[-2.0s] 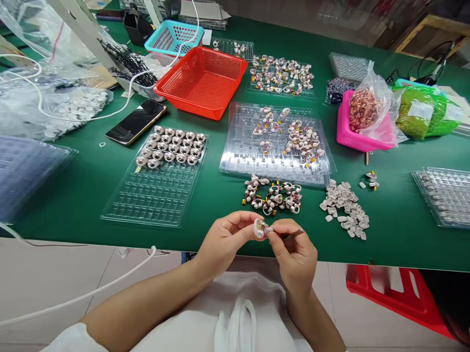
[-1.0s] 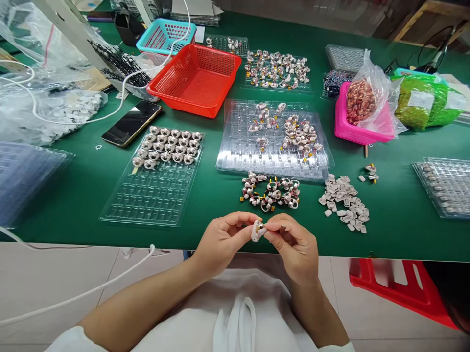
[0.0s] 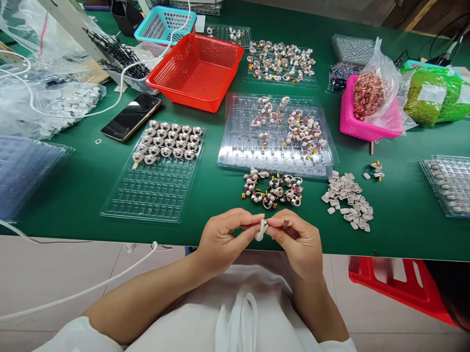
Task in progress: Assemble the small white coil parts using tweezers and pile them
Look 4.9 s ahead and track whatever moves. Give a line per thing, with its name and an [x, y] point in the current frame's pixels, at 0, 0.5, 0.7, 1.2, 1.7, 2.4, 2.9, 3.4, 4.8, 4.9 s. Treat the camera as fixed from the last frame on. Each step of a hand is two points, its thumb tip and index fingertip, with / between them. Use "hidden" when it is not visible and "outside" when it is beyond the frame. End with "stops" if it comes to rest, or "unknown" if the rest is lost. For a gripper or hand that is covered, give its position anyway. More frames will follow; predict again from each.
metal tweezers: [286, 227] [279, 220] [281, 219] [283, 224] [281, 233] [290, 224] [298, 230] [273, 228] [285, 214] [276, 213]
white ring-shaped coil part: [261, 230] [262, 230] [267, 230] [268, 235] [261, 236] [277, 240] [274, 239] [258, 229] [159, 160] [159, 160]
left hand: [261, 227]/[268, 220] [255, 227]/[272, 219] [256, 228]/[274, 219] [261, 231]/[274, 224] [260, 230]/[268, 227] [286, 272]/[286, 216] [280, 253]/[286, 218] [264, 241]/[261, 229] [237, 205]/[247, 200] [251, 208]/[261, 202]
right hand: [267, 228]/[267, 225] [267, 228]/[263, 222] [268, 228]/[264, 223] [268, 231]/[264, 227] [264, 236]/[264, 231] [270, 239]/[261, 237] [273, 240]/[266, 245] [257, 231]/[255, 221] [278, 211]/[275, 204] [273, 209]/[268, 200]

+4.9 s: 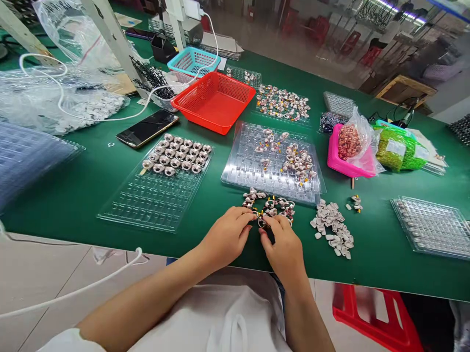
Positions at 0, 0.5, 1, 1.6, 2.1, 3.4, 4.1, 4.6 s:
metal tweezers: [269, 233] [286, 234] [286, 225] [297, 223] [295, 235] [279, 238] stops
white coil part with yellow tab: [273, 215] [274, 223] [273, 228] [285, 228] [278, 241] [266, 242] [265, 241] [266, 246]
left hand: [247, 226]/[257, 221] [258, 231]/[265, 218] [268, 231]/[273, 225] [265, 225]/[269, 220] [275, 244]/[280, 236] [261, 244]/[270, 236] [259, 241]/[267, 237] [262, 248]/[262, 245]
right hand: [267, 229]/[263, 220] [282, 229]/[276, 226] [281, 227]/[275, 228] [291, 227]/[286, 229] [285, 239]/[279, 240] [271, 242]/[266, 239] [270, 242]/[265, 239] [271, 246]/[265, 243]

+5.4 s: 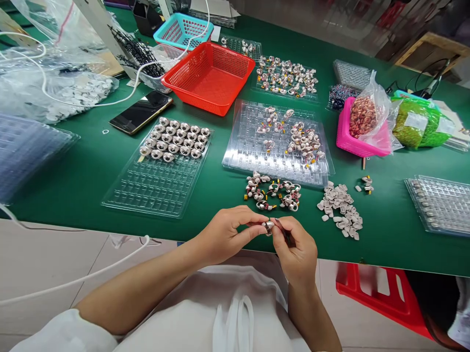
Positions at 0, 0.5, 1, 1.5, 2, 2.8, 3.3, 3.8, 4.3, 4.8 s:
metal tweezers: [283, 231] [283, 233] [283, 229] [283, 227] [285, 229] [279, 230] [286, 233] [287, 221] [286, 241] [283, 237]
white coil part with yellow tab: [269, 226] [269, 223] [269, 224] [268, 226] [268, 225] [261, 232] [261, 237] [262, 231] [267, 237] [263, 248]
left hand: [264, 228]/[271, 227] [267, 224]/[276, 220] [268, 229]/[269, 224] [268, 227]/[272, 224] [267, 226]/[271, 224] [268, 235]/[262, 225] [267, 240]/[261, 231] [268, 227]/[270, 220] [265, 227]/[266, 217] [264, 252]/[271, 243]
right hand: [275, 229]/[269, 226] [275, 228]/[269, 221] [271, 229]/[269, 228] [270, 230]/[269, 227] [270, 229]/[269, 226] [266, 233]/[265, 237] [264, 238]/[264, 241] [268, 229]/[264, 226] [273, 238]/[269, 233] [271, 241]/[259, 240]

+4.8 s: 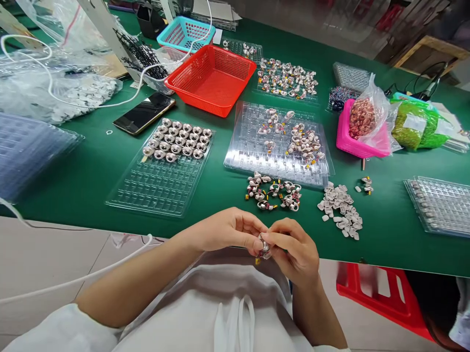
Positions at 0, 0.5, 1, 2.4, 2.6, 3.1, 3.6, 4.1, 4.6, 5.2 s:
metal tweezers: [284, 236] [281, 232] [281, 225] [284, 236] [282, 230] [281, 234] [280, 238] [277, 239] [278, 218] [276, 217]
white coil part with yellow tab: [264, 246] [264, 222] [265, 227] [263, 226] [261, 227] [259, 225] [259, 232] [259, 235] [264, 226] [262, 226]
left hand: [266, 250]/[272, 241] [268, 226]/[269, 217] [266, 229]/[269, 223] [274, 224]/[265, 223] [272, 227]/[267, 221] [268, 225]/[267, 220] [268, 236]/[262, 232] [265, 241]/[264, 240] [267, 228]/[263, 218] [262, 230]/[262, 223]
right hand: [272, 240]/[261, 238] [264, 235]/[270, 232] [271, 226]/[268, 225] [270, 233]/[266, 229] [268, 232]/[266, 229] [269, 231]/[263, 226] [268, 236]/[262, 236] [265, 241]/[261, 242] [267, 222]/[268, 228] [266, 222]/[265, 229]

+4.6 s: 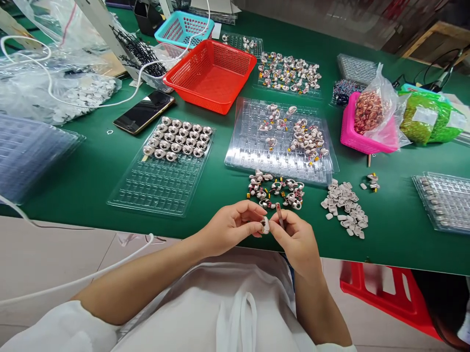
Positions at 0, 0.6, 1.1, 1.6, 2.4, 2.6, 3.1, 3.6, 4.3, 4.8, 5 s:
metal tweezers: [281, 217] [278, 216] [274, 219] [270, 219] [276, 230] [261, 227] [262, 241] [313, 234] [306, 247] [304, 248] [304, 243]
white coil part with yellow tab: [265, 225] [264, 225] [263, 220] [260, 222] [262, 218] [259, 218] [260, 224] [258, 218] [264, 218] [264, 221] [265, 223]
left hand: [269, 228]/[265, 218] [263, 229]/[264, 222] [259, 226]/[264, 226] [259, 230]/[262, 228] [265, 223]/[258, 213] [262, 221]/[261, 215] [266, 227]/[266, 224] [266, 214]/[264, 212] [273, 218]/[268, 213] [274, 220]/[269, 216] [276, 222]/[270, 220]
right hand: [269, 221]/[270, 227] [267, 221]/[267, 228] [264, 222]/[264, 230] [262, 223]/[263, 233] [267, 227]/[261, 226] [267, 231]/[257, 227] [272, 239]/[259, 231] [297, 230]/[290, 224] [288, 241]/[293, 233] [284, 241]/[286, 235] [287, 239]/[287, 234]

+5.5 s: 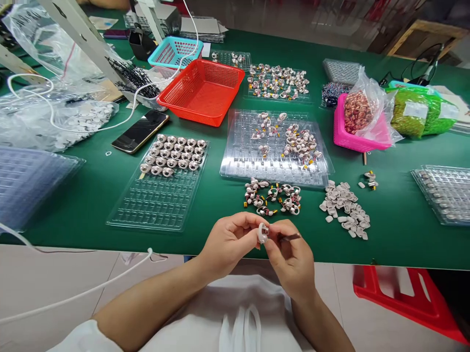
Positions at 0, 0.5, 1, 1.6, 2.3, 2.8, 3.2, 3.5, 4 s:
metal tweezers: [288, 238] [291, 233] [292, 231] [295, 234] [301, 244] [294, 241] [336, 239] [405, 188] [353, 232]
white coil part with yellow tab: [263, 233] [265, 235] [266, 241] [267, 245] [275, 241] [273, 228] [311, 219] [377, 184] [377, 184]
left hand: [273, 232]/[269, 230] [272, 234]/[274, 230] [263, 239]/[275, 233] [262, 241]/[277, 237] [267, 244]/[280, 240] [266, 235]/[275, 231] [275, 233]/[284, 223] [270, 225]/[276, 216] [260, 215]/[269, 212]
right hand: [269, 240]/[267, 233] [268, 235]/[271, 233] [268, 239]/[275, 237] [267, 241]/[275, 239] [277, 236]/[273, 228] [277, 239]/[281, 235] [324, 226]/[321, 230] [396, 184]/[393, 191] [335, 217]/[330, 212]

